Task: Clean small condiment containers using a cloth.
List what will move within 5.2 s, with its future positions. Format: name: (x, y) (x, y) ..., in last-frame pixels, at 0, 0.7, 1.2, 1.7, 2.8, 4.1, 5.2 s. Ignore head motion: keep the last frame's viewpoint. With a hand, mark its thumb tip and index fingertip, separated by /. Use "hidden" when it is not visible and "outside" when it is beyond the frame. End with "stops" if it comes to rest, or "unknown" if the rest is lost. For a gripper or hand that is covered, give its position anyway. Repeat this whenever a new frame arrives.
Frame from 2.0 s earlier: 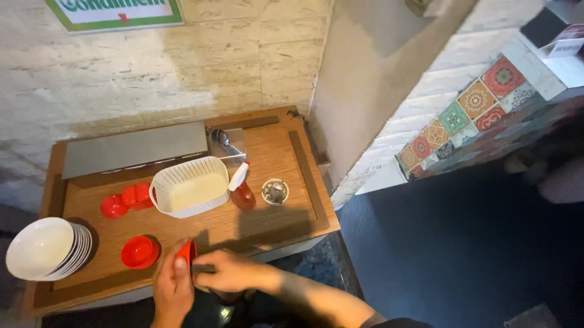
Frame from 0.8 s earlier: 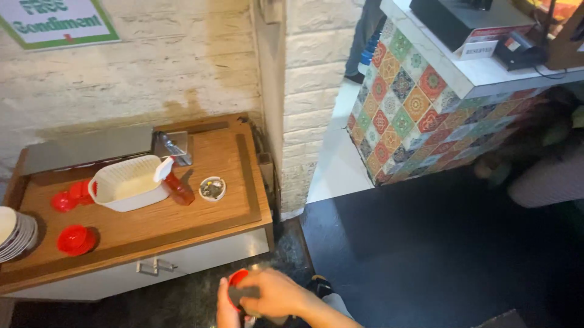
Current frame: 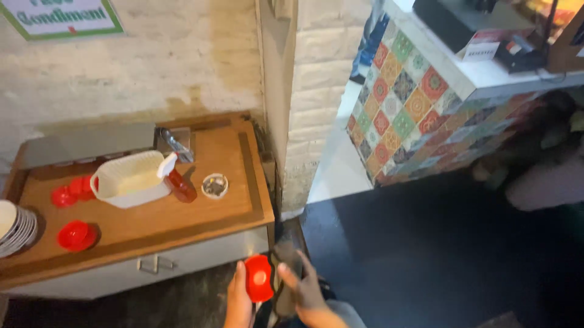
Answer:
small red condiment bowl: (258, 278) (256, 283) (263, 284) (297, 267) (295, 231) (320, 238) (331, 236)
dark grey cloth: (287, 276) (276, 280) (288, 273) (323, 238) (340, 232) (344, 221) (352, 216)
left hand: (236, 265)/(253, 256) (249, 272)/(259, 253) (255, 274)/(268, 251) (284, 244)/(295, 231) (278, 231)/(301, 219) (301, 222)/(317, 213) (314, 220)/(322, 208)
right hand: (283, 265)/(285, 250) (276, 276)/(275, 263) (283, 270)/(281, 255) (323, 242)/(316, 222) (345, 244)/(335, 228) (343, 226)/(336, 216) (348, 210)/(337, 198)

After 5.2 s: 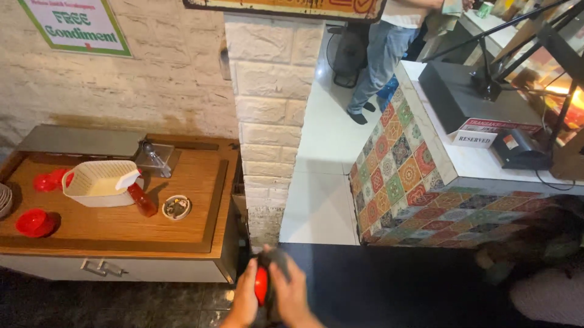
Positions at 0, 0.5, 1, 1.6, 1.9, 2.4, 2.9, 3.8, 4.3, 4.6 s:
small red condiment bowl: (261, 284) (255, 269) (267, 269) (234, 266) (235, 280) (262, 265) (220, 277) (226, 281) (240, 290) (227, 284)
dark grey cloth: (275, 273) (266, 275) (281, 278) (245, 283) (254, 287) (281, 255) (227, 293) (245, 301) (258, 299) (251, 302)
left hand: (247, 263)/(265, 252) (245, 256)/(265, 245) (269, 272)/(264, 251) (216, 258)/(249, 257) (216, 265)/(245, 261) (245, 259)/(263, 247) (192, 277)/(231, 271) (207, 275)/(224, 261) (249, 304)/(229, 280) (251, 309)/(215, 281)
right hand: (272, 266)/(267, 249) (265, 274)/(265, 249) (283, 265)/(276, 251) (250, 301)/(233, 286) (250, 300)/(247, 280) (279, 251)/(272, 242) (226, 312)/(217, 287) (246, 283)/(241, 270) (262, 279)/(252, 274) (255, 280)/(246, 274)

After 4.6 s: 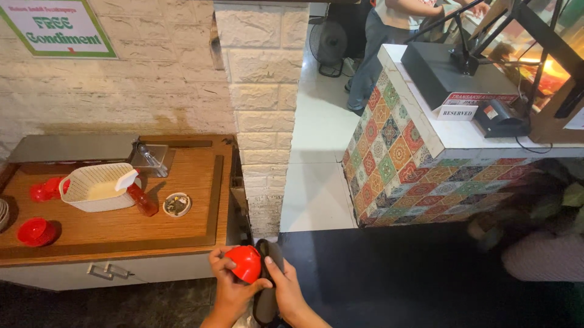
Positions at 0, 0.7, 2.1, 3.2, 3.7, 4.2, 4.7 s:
small red condiment bowl: (244, 263) (248, 291) (248, 263) (255, 272) (242, 268) (246, 262) (252, 260)
dark grey cloth: (267, 280) (265, 278) (267, 278) (276, 271) (262, 280) (265, 275) (275, 266)
left hand: (269, 284)/(232, 262) (245, 261)/(248, 256) (239, 255)/(248, 239) (245, 257)/(257, 246) (227, 253)/(247, 244) (235, 251)/(250, 242) (237, 249)/(253, 241)
right hand: (269, 258)/(259, 255) (255, 277)/(256, 267) (260, 268)/(262, 252) (267, 263)/(268, 261) (252, 280)/(256, 260) (255, 275)/(261, 255) (266, 270)/(269, 250)

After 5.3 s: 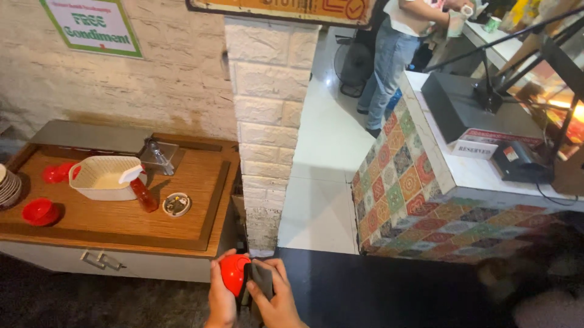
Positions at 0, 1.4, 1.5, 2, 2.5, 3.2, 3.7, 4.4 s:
small red condiment bowl: (234, 273) (240, 291) (234, 289) (253, 270) (260, 273) (262, 276) (258, 266) (261, 270)
dark grey cloth: (259, 281) (257, 276) (248, 276) (259, 276) (271, 273) (268, 278) (265, 294) (268, 277)
left hand: (215, 262)/(235, 251) (237, 270)/(250, 264) (228, 267)/(245, 262) (240, 260)/(253, 257) (252, 256)/(263, 254) (253, 258)/(264, 260) (261, 269)/(257, 247) (258, 260)/(262, 256)
right hand: (250, 282)/(254, 266) (250, 277)/(256, 262) (244, 283)/(246, 267) (258, 282)/(258, 265) (269, 269)/(269, 259) (265, 281)/(263, 270) (263, 274)/(259, 262) (265, 279)/(263, 271)

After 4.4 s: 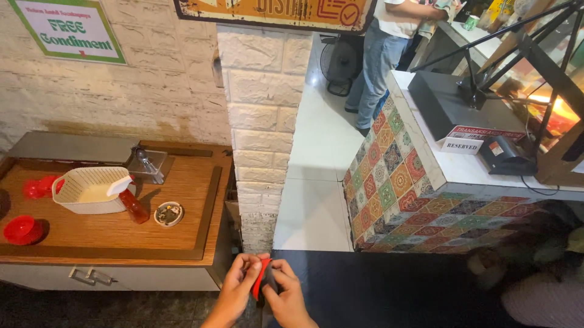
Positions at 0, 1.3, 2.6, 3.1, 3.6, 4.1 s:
small red condiment bowl: (261, 277) (256, 274) (257, 291) (256, 275) (263, 281) (263, 281)
dark grey cloth: (268, 284) (266, 293) (267, 290) (266, 290) (278, 293) (264, 295)
left hand: (258, 268)/(261, 262) (260, 270)/(262, 259) (255, 268)/(265, 278) (261, 280)/(257, 255) (273, 310)/(267, 272) (254, 272)/(269, 272)
right hand: (266, 286)/(263, 278) (269, 274)/(261, 265) (271, 296)/(267, 274) (257, 292)/(254, 281) (280, 279)/(272, 276) (260, 304)/(256, 292)

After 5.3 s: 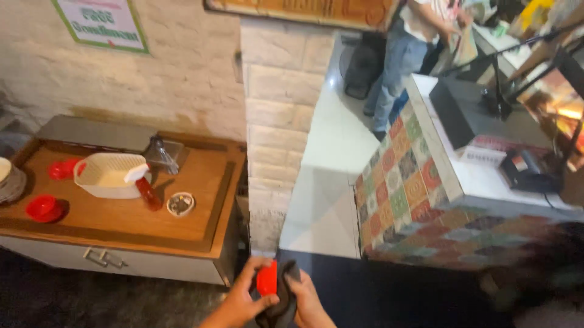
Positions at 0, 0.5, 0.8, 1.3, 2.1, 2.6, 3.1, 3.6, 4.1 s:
small red condiment bowl: (267, 279) (261, 290) (264, 270) (268, 257) (222, 256) (86, 298) (27, 291) (32, 209) (65, 213)
dark grey cloth: (283, 296) (267, 291) (273, 303) (286, 266) (230, 279) (137, 322) (60, 293) (75, 213) (73, 201)
left hand: (278, 297)/(270, 264) (258, 268)/(271, 290) (272, 281)/(267, 252) (256, 251)/(255, 254) (212, 261)/(227, 245) (91, 304)/(77, 286) (51, 289)/(18, 276) (45, 220)/(38, 195) (70, 221)/(75, 196)
right hand: (286, 275)/(277, 269) (272, 300)/(263, 286) (271, 271)/(263, 267) (289, 261)/(292, 247) (233, 279)/(226, 260) (129, 301)/(125, 302) (52, 275)/(54, 274) (64, 215)/(73, 210) (62, 201)/(77, 189)

